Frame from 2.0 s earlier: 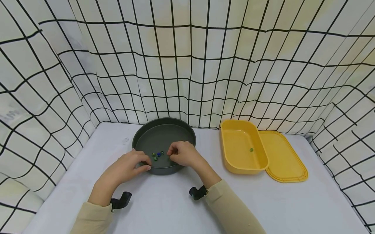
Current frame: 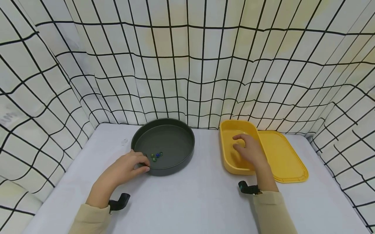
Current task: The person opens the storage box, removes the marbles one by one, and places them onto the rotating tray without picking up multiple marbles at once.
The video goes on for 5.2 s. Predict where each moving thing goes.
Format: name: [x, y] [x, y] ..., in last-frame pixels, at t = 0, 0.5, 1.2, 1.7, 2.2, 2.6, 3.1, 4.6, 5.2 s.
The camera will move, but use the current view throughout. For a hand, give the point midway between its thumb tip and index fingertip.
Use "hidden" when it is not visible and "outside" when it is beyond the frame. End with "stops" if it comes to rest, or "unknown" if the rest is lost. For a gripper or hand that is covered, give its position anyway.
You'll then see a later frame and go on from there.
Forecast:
right hand: [226, 141] [226, 150] [228, 162] [224, 163] [222, 162] [222, 158] [226, 145] [203, 144] [182, 149]

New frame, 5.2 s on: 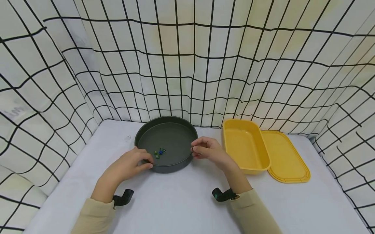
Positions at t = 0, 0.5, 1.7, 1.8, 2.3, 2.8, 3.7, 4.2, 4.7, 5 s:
green glass marble: [192, 149] [177, 143] [174, 151] [173, 152] hidden hidden hidden [164, 162] stops
right hand: [186, 147] [171, 142] [167, 151] [166, 152] [164, 157] [164, 159] [167, 159] [174, 145] [220, 143] [226, 144]

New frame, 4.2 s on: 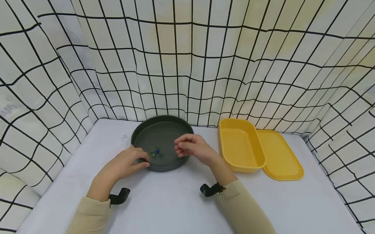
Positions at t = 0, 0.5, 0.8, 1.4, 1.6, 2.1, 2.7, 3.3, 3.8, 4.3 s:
right hand: [171, 144] [217, 142] [222, 143] [223, 147] [221, 150] [218, 156] [219, 161] stops

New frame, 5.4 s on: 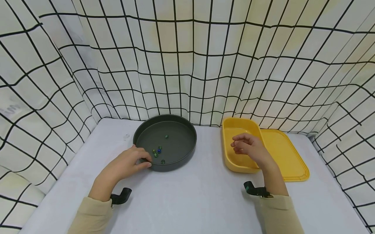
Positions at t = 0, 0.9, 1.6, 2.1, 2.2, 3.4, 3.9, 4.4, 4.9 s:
red glass marble: hidden [224, 144] [213, 147] [196, 148] [191, 148] hidden hidden [162, 160] [162, 160]
right hand: [226, 141] [218, 141] [207, 145] [191, 146] [186, 145] [161, 152] [164, 150] [217, 141] [224, 154]

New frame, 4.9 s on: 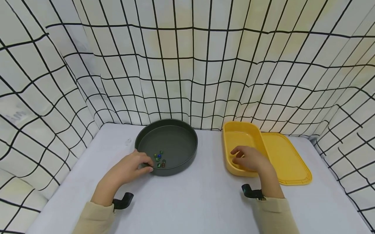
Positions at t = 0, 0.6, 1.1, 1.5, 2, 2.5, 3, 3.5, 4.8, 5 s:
right hand: [225, 157] [224, 161] [225, 163] [225, 164] [226, 164] [226, 162] [226, 157] [225, 148] [209, 149] [206, 148]

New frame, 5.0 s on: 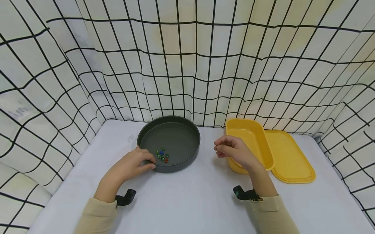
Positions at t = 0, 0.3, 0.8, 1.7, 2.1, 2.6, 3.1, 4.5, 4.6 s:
green glass marble: [215, 148] [207, 148] [194, 146] [173, 147] [171, 149] hidden hidden hidden hidden
right hand: [209, 146] [201, 145] [187, 143] [166, 144] [164, 147] [162, 151] [163, 156] [224, 142] [225, 143]

